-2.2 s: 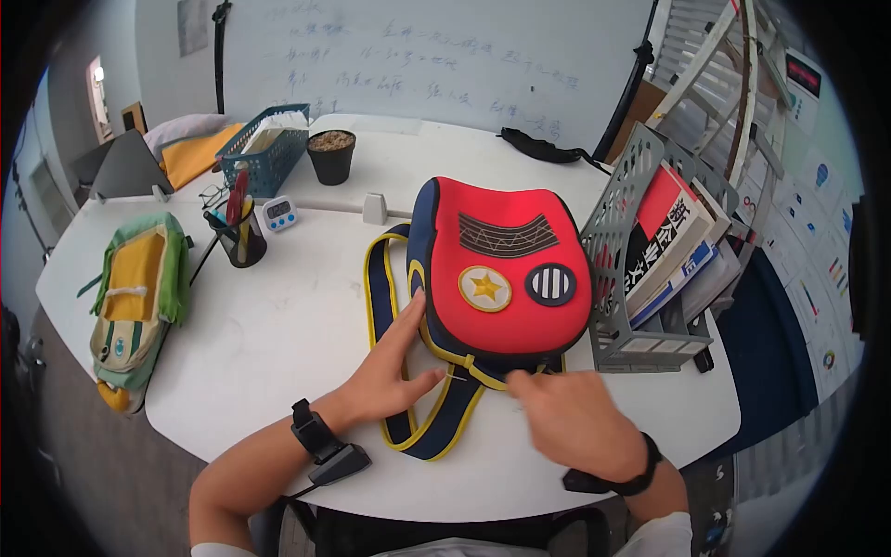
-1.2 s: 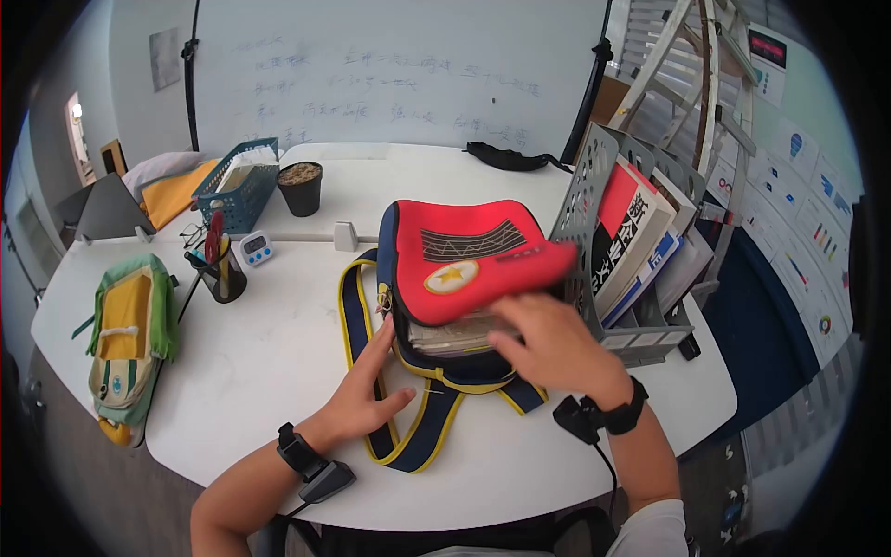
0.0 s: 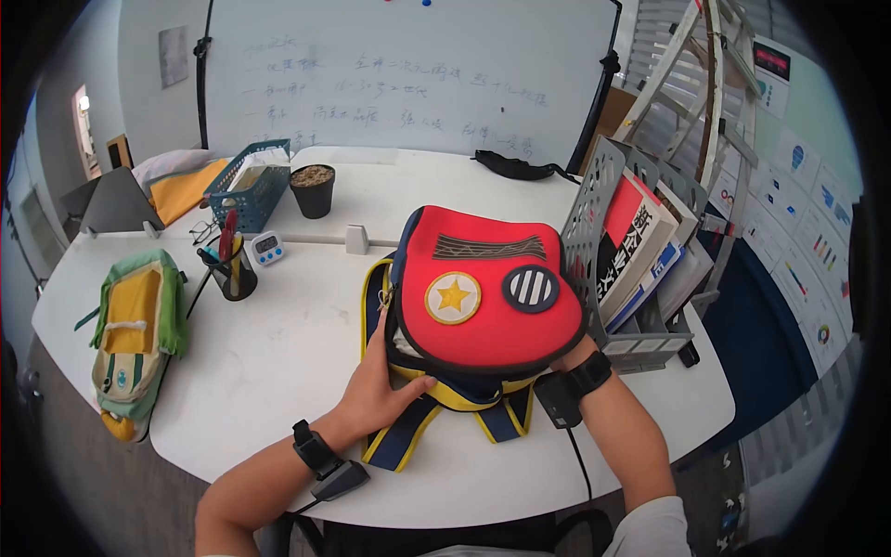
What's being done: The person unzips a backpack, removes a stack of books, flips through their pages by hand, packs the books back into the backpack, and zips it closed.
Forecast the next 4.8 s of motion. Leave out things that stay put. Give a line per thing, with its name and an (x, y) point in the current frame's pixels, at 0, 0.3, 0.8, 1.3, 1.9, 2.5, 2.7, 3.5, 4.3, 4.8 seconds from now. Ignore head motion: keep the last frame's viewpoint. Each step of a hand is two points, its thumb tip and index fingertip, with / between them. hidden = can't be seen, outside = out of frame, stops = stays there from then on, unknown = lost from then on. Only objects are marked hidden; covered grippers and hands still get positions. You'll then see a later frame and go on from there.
red and navy backpack: (480, 299) (488, 285) (486, 301) (470, 306) (469, 220) stops
orange and blue paperback book: hidden hidden (476, 408) (509, 456) (462, 325) (469, 375) (476, 392) (447, 369) (449, 354) (432, 362)
stack of books with spiral notebook: (408, 345) (412, 332) (462, 416) (501, 478) (468, 357) (470, 312) (469, 330) (441, 373) stops
left hand: (430, 378)/(391, 306) (410, 362)/(393, 337) (380, 347)/(368, 330) (383, 343)/(369, 328) (382, 332)/(384, 339) (438, 411)/(405, 314) (436, 416)/(396, 319) (405, 368)/(366, 369) (397, 340)/(427, 348) (392, 343)/(386, 322)
right hand: (545, 282)/(526, 265) (524, 299)/(526, 262) (578, 379)/(569, 350) (577, 477)/(555, 430) (520, 354)/(501, 330) (498, 401)/(518, 320) (494, 418)/(511, 332) (501, 368)/(512, 349) (456, 428)/(443, 380) (527, 332)/(516, 324)

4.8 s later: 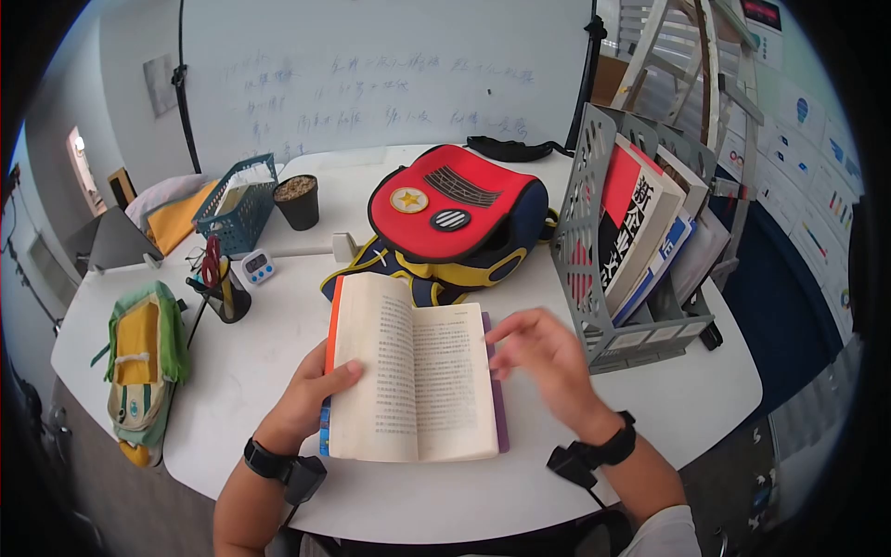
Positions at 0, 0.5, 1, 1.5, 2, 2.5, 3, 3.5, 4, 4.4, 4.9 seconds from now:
orange and blue paperback book: (414, 376) (415, 374) (415, 374) (415, 374) (413, 372) (412, 374) (412, 374) (411, 374) (410, 374) (412, 375) (436, 375)
left hand: (363, 362)/(365, 336) (358, 361)/(361, 338) (353, 355)/(360, 339) (350, 353)/(357, 339) (340, 346)/(354, 338) (341, 346)/(357, 340) (341, 346)/(359, 341) (341, 347)/(357, 338) (340, 347)/(359, 338) (335, 342)/(361, 340) (314, 348)/(388, 361)
right hand: (511, 340)/(500, 330) (491, 366)/(488, 358) (490, 368)/(487, 360) (490, 368)/(487, 361) (492, 369)/(488, 361) (491, 369)/(488, 363) (490, 370)/(491, 362) (495, 370)/(491, 355) (495, 372)/(492, 355) (499, 363)/(492, 352) (504, 349)/(489, 359)

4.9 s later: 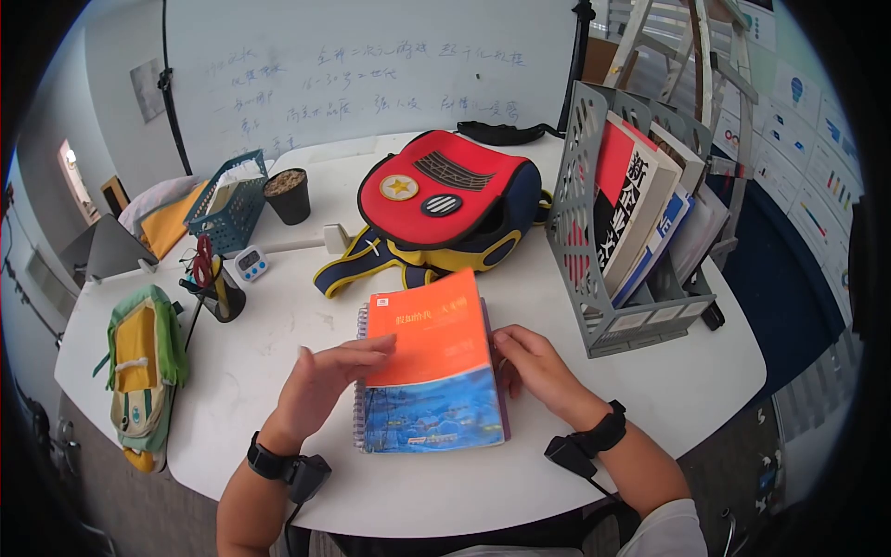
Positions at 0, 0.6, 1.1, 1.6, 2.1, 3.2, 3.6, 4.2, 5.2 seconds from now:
orange and blue paperback book: (432, 365) (444, 367) (478, 317) (424, 365) (418, 379) (377, 355) (411, 373) stops
stack of books with spiral notebook: (427, 376) (427, 376) (427, 376) (427, 376) (421, 386) (433, 384) (418, 384) (412, 383) (409, 379)
left hand: (304, 342)/(382, 352) (375, 366)/(358, 350) (366, 354)/(361, 353) (374, 363)/(356, 352) (381, 375)/(367, 358) (279, 334)/(316, 322) (365, 360)/(352, 363) (367, 360)/(361, 367) (372, 373)/(377, 354)
right hand: (501, 335)/(487, 346) (478, 367)/(476, 360) (531, 317)/(504, 308) (478, 367)/(474, 340) (476, 375)/(479, 356) (484, 370)/(483, 349) (487, 383)/(483, 359) (482, 391)/(466, 371) (478, 392)/(462, 377)

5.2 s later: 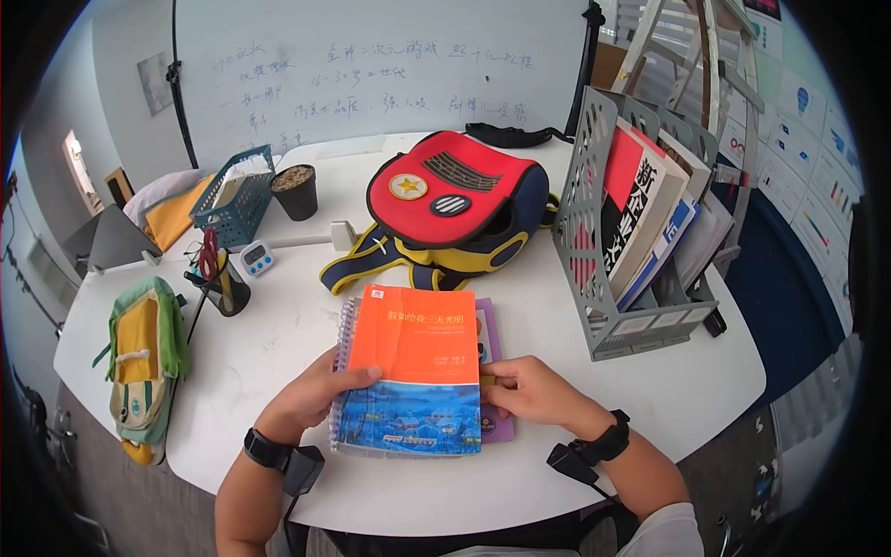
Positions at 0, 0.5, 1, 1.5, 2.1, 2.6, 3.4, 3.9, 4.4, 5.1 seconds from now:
orange and blue paperback book: (414, 370) (184, 255) (182, 275) (421, 375) (433, 379) (437, 382) (424, 399) (412, 399) (416, 378) (423, 332)
stack of books with spiral notebook: (415, 377) (255, 276) (292, 281) (427, 387) (429, 388) (431, 388) (432, 316) (434, 316) (434, 295) (464, 320)
left hand: (380, 370)/(383, 351) (214, 327)/(237, 305) (238, 337)/(256, 301) (370, 389)/(381, 350) (389, 369)/(360, 381) (397, 379)/(364, 374) (409, 423)/(394, 348) (399, 424)/(395, 347) (395, 397)/(386, 329) (393, 358)/(416, 345)
right hand: (484, 391)/(467, 376) (486, 383)/(475, 367) (503, 350)/(508, 329) (507, 349)/(512, 324) (518, 324)/(512, 320) (470, 388)/(479, 344) (499, 433)/(481, 333) (499, 399)/(490, 345) (491, 394)/(482, 358) (460, 427)/(498, 327)

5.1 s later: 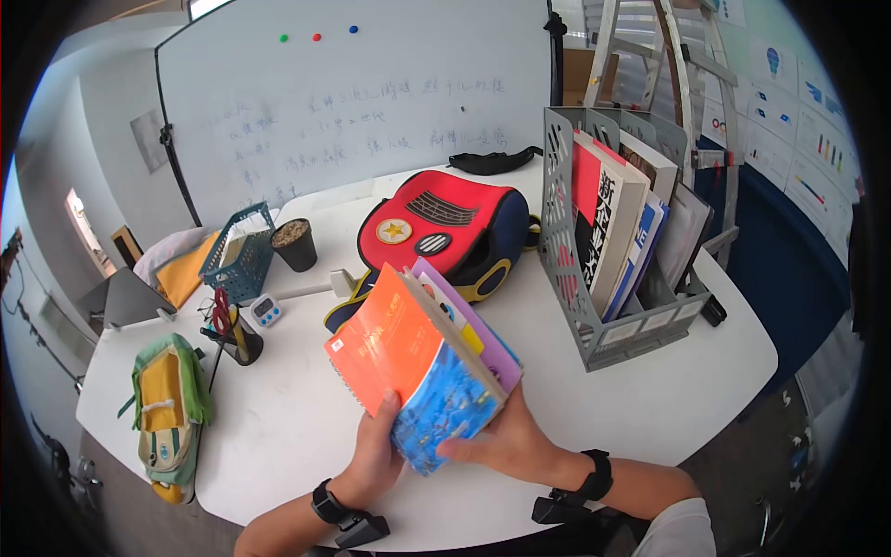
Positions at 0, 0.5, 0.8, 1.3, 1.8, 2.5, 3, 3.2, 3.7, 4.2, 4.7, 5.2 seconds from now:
red and navy backpack: (441, 234) (441, 234) (419, 238) (405, 297) (446, 290) (449, 319) (436, 320) (438, 316) (439, 315) (434, 314) (424, 303) (425, 302)
orange and blue paperback book: (411, 365) (540, 257) (534, 267) (519, 373) (503, 357) hidden hidden hidden hidden hidden hidden hidden
stack of books with spiral notebook: (445, 351) (523, 279) (521, 284) (515, 384) (481, 395) hidden hidden hidden hidden hidden hidden hidden
left hand: (387, 390)/(412, 377) (393, 311)/(407, 292) (386, 298)/(413, 276) (406, 227)/(426, 192) (432, 260)/(495, 216) (371, 325)/(377, 289) (349, 334)/(341, 304) (362, 352)/(355, 331) (357, 331)/(355, 321) (350, 340)/(347, 338) (380, 379)/(382, 374) (390, 344)/(385, 372)
right hand: (444, 445)/(478, 353) (613, 302)/(593, 265) (608, 305)/(591, 271) (614, 418)/(592, 364) (577, 387)/(555, 355) (543, 382)/(523, 363) (428, 415)/(415, 366) (404, 402)/(386, 352) (384, 387)/(375, 337) (427, 393)/(378, 366) (392, 371)/(373, 336) (398, 378)/(393, 374)

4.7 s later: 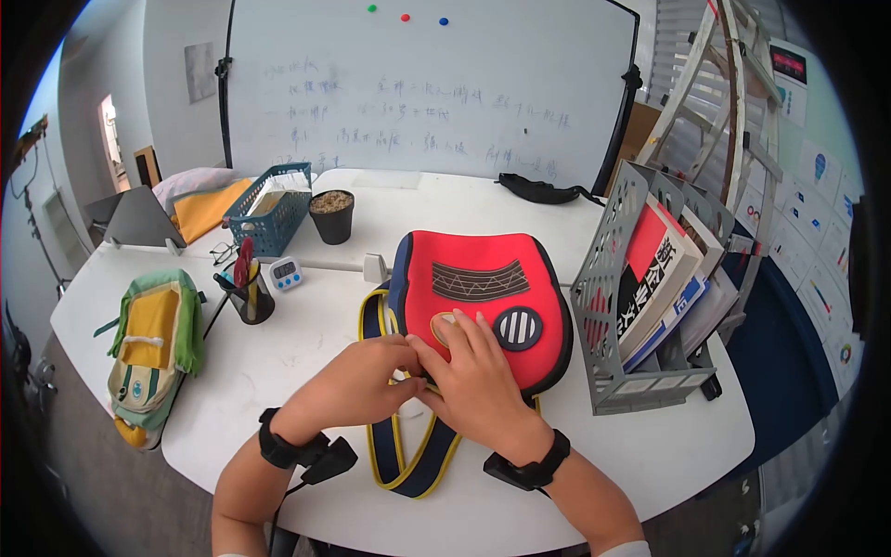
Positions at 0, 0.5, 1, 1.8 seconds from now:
red and navy backpack: (480, 315) (477, 314) (472, 308) (456, 311)
left hand: (420, 381)/(420, 375) (430, 347)/(412, 372) (410, 319)/(399, 343) (440, 390)/(467, 362)
right hand: (430, 374)/(422, 336) (436, 383)/(433, 378) (472, 395)/(471, 396) (534, 384)/(544, 374)

